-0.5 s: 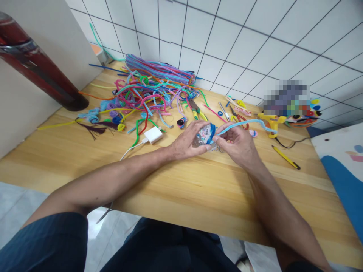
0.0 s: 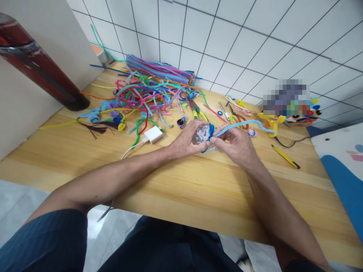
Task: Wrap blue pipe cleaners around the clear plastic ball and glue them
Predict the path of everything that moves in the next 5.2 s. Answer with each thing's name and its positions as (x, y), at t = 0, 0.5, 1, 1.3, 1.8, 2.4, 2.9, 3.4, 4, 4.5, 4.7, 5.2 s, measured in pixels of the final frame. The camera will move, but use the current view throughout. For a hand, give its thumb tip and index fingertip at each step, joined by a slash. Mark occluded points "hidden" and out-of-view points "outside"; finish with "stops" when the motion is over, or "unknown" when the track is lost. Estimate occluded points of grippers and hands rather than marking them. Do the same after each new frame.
light blue pipe cleaner: (242, 123) (242, 123) (241, 124) (242, 124) (241, 123) (245, 129) (249, 124) (241, 121) (241, 124) (245, 124) (227, 119) (216, 126)
left hand: (208, 145)/(210, 126) (207, 146)/(210, 127) (208, 145)/(210, 128) (210, 143)/(209, 127) (209, 143)/(209, 127) (210, 146)/(210, 128) (210, 147)/(211, 129) (210, 149)/(211, 130) (210, 149)/(212, 131) (208, 146)/(210, 128) (209, 147)/(212, 128) (208, 147)/(215, 134)
right hand: (210, 139)/(213, 136) (208, 137)/(212, 136) (208, 136)/(212, 136) (207, 136)/(211, 136) (208, 134)/(212, 133) (213, 139)/(213, 143) (211, 137)/(213, 142) (210, 137)/(215, 135) (210, 136)/(215, 132) (208, 132)/(216, 129) (209, 130)/(217, 129) (213, 128)/(217, 128)

